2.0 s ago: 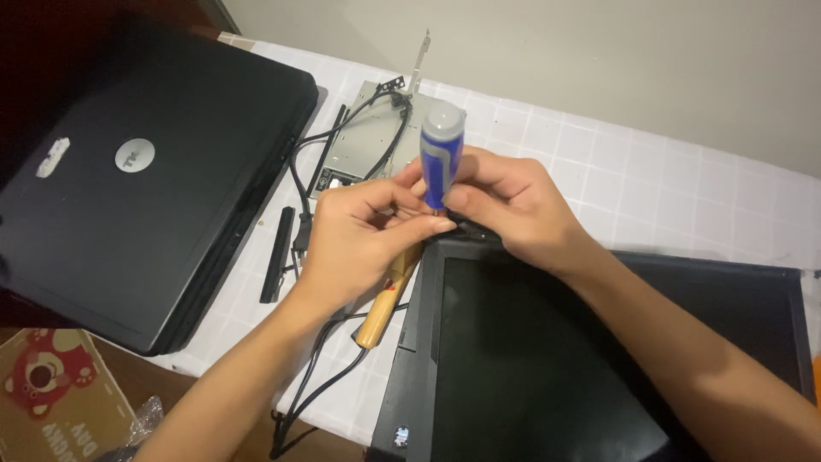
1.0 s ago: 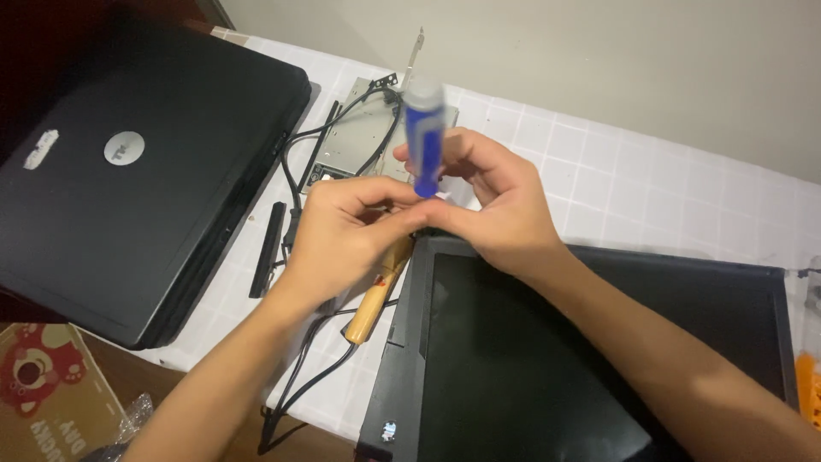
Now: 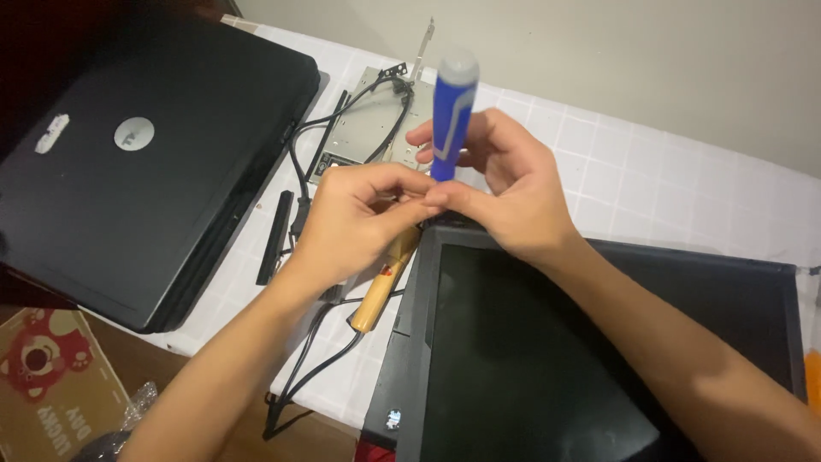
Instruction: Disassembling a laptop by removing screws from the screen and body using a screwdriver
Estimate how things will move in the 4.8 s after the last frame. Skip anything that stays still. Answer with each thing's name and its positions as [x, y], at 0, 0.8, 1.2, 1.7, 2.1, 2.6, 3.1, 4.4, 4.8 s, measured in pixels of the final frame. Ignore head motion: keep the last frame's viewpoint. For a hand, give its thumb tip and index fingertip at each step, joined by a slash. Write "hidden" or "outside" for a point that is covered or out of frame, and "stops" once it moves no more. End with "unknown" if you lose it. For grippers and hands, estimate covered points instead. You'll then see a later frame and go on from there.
blue and gray screwdriver: [449, 135] [434, 137] [429, 139] [432, 131] [433, 144] [425, 144] [432, 145] [428, 134] [428, 134]
left hand: [438, 205]/[440, 202] [439, 209]/[442, 195] [436, 204]/[430, 205] [435, 208]/[443, 185] [443, 211]/[417, 217] [430, 214]/[441, 193] stops
right hand: [425, 195]/[432, 146] [445, 164]/[408, 170] [427, 183]/[416, 165] [443, 170]/[409, 162] [429, 191]/[416, 166] [438, 181]/[401, 168] [419, 196]/[390, 176] [441, 172]/[404, 158] [441, 173]/[407, 165]

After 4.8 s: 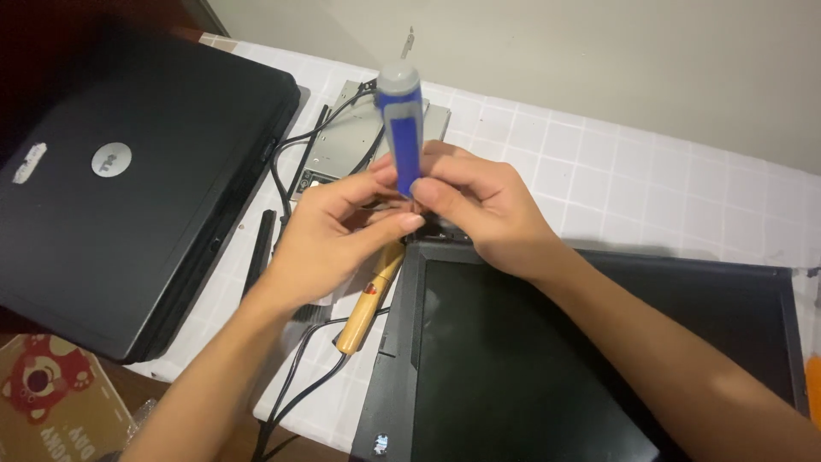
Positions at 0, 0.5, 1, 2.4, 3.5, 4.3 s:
blue and gray screwdriver: [404, 146] [400, 165] [406, 146] [463, 66] outside outside
left hand: [415, 224]/[416, 205] [422, 222]/[396, 222] [420, 219]/[416, 216] [423, 247]/[429, 245] [370, 262]/[408, 219] outside
right hand: [417, 186]/[383, 179] [402, 215]/[387, 182] [405, 203]/[383, 170] [472, 124]/[450, 126] outside outside

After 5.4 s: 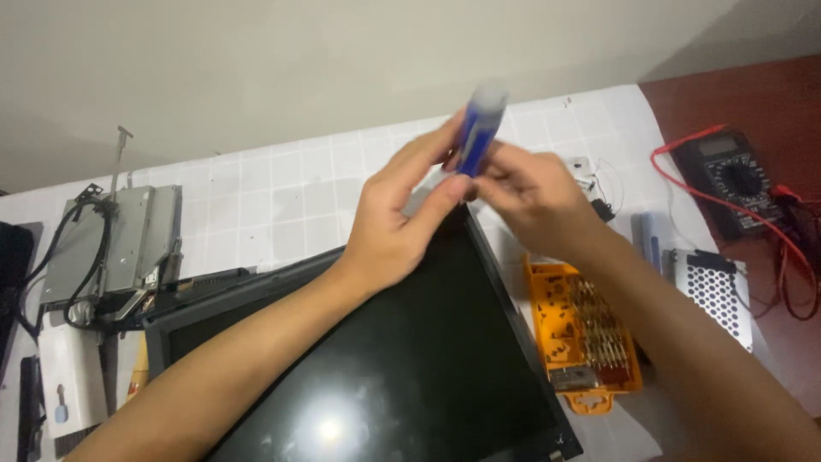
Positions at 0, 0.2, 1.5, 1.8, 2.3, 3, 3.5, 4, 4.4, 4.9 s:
blue and gray screwdriver: [476, 141] [471, 147] [535, 93] [542, 94] [524, 141] [467, 218] [478, 335] [487, 345] [586, 382] [574, 400]
black Lenovo laptop screen panel: [353, 366] [353, 366] [353, 366] [354, 378] [348, 382] [308, 339] [308, 352] stops
left hand: [461, 180]/[462, 117] [473, 178]/[477, 123] [466, 338]/[448, 258] outside/[414, 427] outside/[398, 417] outside/[332, 372] [467, 419]/[469, 362] [504, 400]/[481, 391] [582, 421]/[550, 367] [560, 451]/[557, 419]
right hand: [465, 183]/[448, 163] [466, 187]/[457, 180] [473, 182]/[470, 163] [488, 167]/[485, 149] [485, 190]/[489, 175] [461, 305]/[448, 298] [493, 415]/[480, 406] [505, 426]/[493, 424] [687, 444]/[570, 313] [618, 393]/[603, 369]

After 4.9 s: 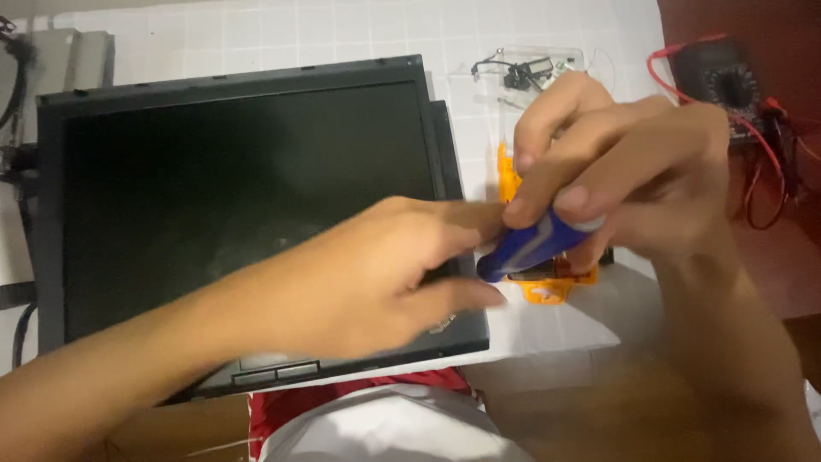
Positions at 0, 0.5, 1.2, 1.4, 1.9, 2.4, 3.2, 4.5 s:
blue and gray screwdriver: [530, 244] [519, 258] [548, 223] [550, 214] [520, 242] [513, 201] [533, 193] outside
left hand: [508, 290]/[510, 269] [507, 311]/[502, 277] [496, 285]/[466, 272] [487, 294]/[470, 278] [492, 303]/[446, 298] [484, 296]/[460, 286] [492, 303]/[454, 281] outside
right hand: [577, 234]/[565, 209] [541, 295]/[517, 199] [539, 291]/[522, 223] [534, 273]/[513, 176] [554, 309]/[503, 214] [533, 288]/[476, 211] [505, 260]/[458, 227] [514, 288]/[459, 245]

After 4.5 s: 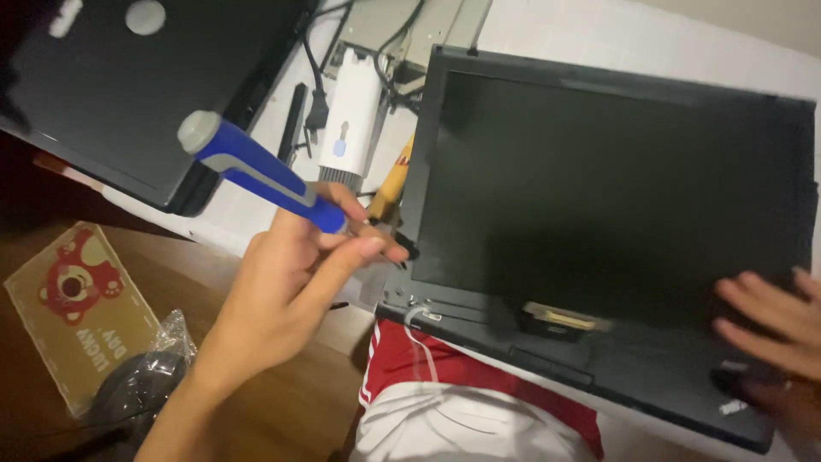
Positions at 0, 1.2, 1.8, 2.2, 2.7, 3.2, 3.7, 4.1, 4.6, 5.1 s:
blue and gray screwdriver: [285, 186] [379, 271] [393, 293] [400, 285] [409, 272] [405, 283] [401, 294] [405, 261] [386, 254] [395, 257]
left hand: [375, 244]/[369, 223] [407, 305]/[400, 263] [411, 307]/[371, 264] [440, 309]/[422, 251] [413, 311]/[417, 288] [412, 299]/[404, 284] [434, 309]/[401, 278] [432, 307]/[418, 259] [403, 311]/[403, 281] [403, 295]/[384, 283]
right hand: [741, 392]/[720, 325] [445, 317]/[418, 245] [367, 371]/[349, 284] [389, 332]/[354, 267] [444, 310]/[405, 251] [435, 307]/[394, 242] [432, 303]/[385, 228] [425, 288]/[374, 205] [415, 291]/[362, 195] [386, 293]/[328, 185]

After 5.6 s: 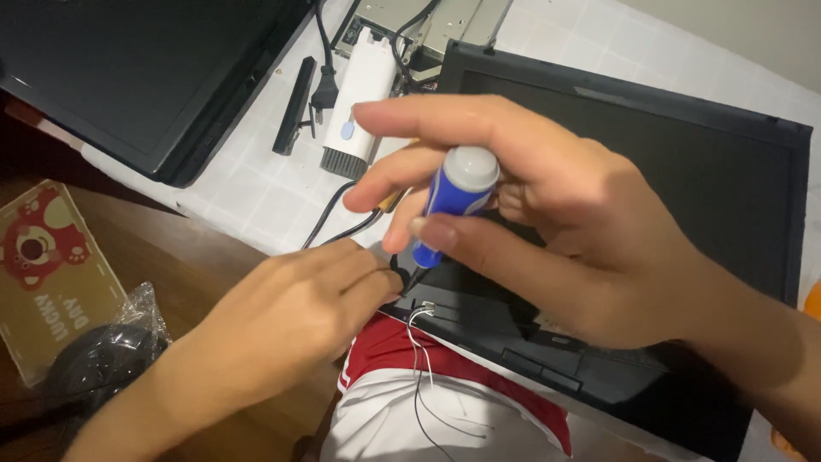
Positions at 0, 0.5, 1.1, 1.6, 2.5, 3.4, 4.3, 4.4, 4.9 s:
blue and gray screwdriver: [449, 209] [473, 191] [604, 159] [774, 211] [759, 224] [477, 172] [396, 211] stops
left hand: [377, 298]/[383, 293] [388, 287]/[379, 312] [397, 299]/[400, 285] [391, 294]/[401, 285] [373, 284]/[389, 294] [416, 282]/[428, 259] [408, 294]/[414, 279] [406, 292]/[415, 281] [404, 296]/[407, 288]
right hand: [439, 221]/[375, 111] [465, 174]/[418, 84] [644, 108]/[625, 45] outside/[813, 110] outside/[792, 162] [492, 164]/[481, 73] [364, 242]/[380, 152] [370, 248]/[390, 155] [379, 234]/[383, 153]

